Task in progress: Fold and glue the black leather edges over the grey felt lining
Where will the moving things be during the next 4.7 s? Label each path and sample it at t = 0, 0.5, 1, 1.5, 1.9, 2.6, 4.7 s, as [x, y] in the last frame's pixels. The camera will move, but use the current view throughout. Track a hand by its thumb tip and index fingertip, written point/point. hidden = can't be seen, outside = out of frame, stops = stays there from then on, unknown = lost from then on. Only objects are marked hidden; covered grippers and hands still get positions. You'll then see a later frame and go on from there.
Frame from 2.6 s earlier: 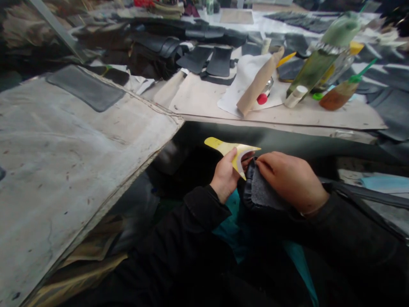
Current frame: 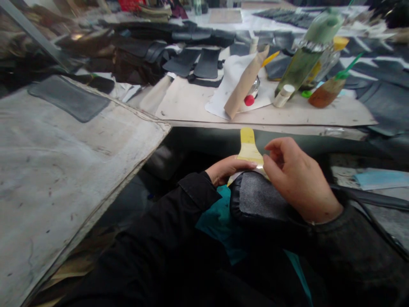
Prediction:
yellow Y-shaped folding tool: [249, 153] [297, 169] outside outside hidden hidden [401, 235]
black bag with grey felt bottom: [275, 209] [316, 234] [323, 223] [306, 215] [305, 214] [302, 213] [312, 217]
left hand: [258, 167]/[265, 162] [292, 177]/[312, 178] [256, 162]/[259, 166] [260, 165]/[258, 163] [261, 165]/[258, 162] [264, 164]/[261, 163] [233, 196]/[224, 176]
right hand: [269, 158]/[266, 148] [304, 154]/[276, 136] outside [402, 248]/outside outside/[404, 201] [408, 202]/[377, 190] [407, 261]/[387, 234]

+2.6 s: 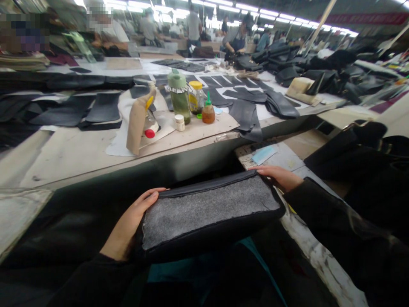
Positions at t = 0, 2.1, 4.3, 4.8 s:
black bag with grey felt bottom: [210, 215] [221, 212] hidden hidden
black leather base panel: hidden hidden [242, 114] [285, 95]
left hand: [162, 192]/[166, 189] [142, 239]/[142, 218] unknown
right hand: [258, 172]/[249, 170] [278, 207]/[266, 195] [242, 125]/[240, 125] [298, 95]/[294, 101]

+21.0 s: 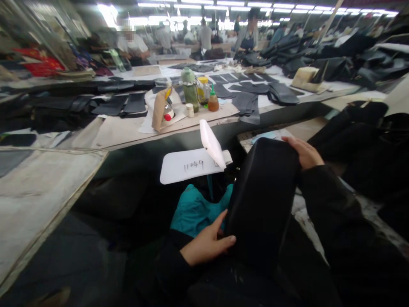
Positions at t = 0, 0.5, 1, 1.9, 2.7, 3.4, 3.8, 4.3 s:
black bag with grey felt bottom: [259, 209] [260, 216] [261, 222] [259, 215] [259, 218] [257, 222] [254, 226] [256, 223]
black leather base panel: [263, 200] [261, 205] [261, 213] [259, 202] [261, 207] [256, 206] stops
left hand: [231, 236]/[224, 210] [246, 186]/[241, 174] [245, 187]/[241, 184] [248, 180]/[244, 179] [245, 180]/[247, 181] [248, 213]/[242, 192] [250, 231]/[241, 201] [249, 226]/[249, 203]
right hand: [290, 138]/[284, 137] [283, 178]/[274, 173] [274, 182]/[265, 188] [263, 184]/[267, 178] [274, 174]/[265, 181] [273, 208]/[263, 199] [260, 232]/[259, 214] [267, 214]/[260, 208]

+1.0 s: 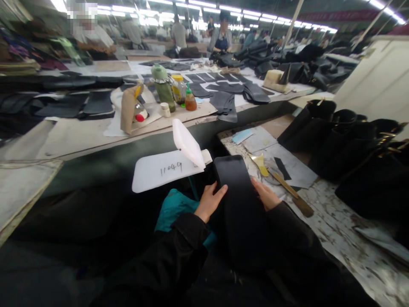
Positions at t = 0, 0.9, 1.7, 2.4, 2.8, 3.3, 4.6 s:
black leather base panel: [243, 209] [239, 198] [242, 204] [238, 203] [235, 203] [238, 204] [247, 205]
left hand: [226, 186]/[223, 182] [228, 179]/[224, 178] [225, 179]/[227, 179] [230, 211]/[223, 191] [233, 228]/[224, 200] [231, 224]/[231, 201] [234, 188]/[231, 179]
right hand: [252, 177]/[245, 184] [242, 180]/[245, 174] [252, 170]/[244, 177] [253, 202]/[244, 195] [243, 228]/[241, 210] [248, 209]/[242, 203] [246, 156]/[247, 159]

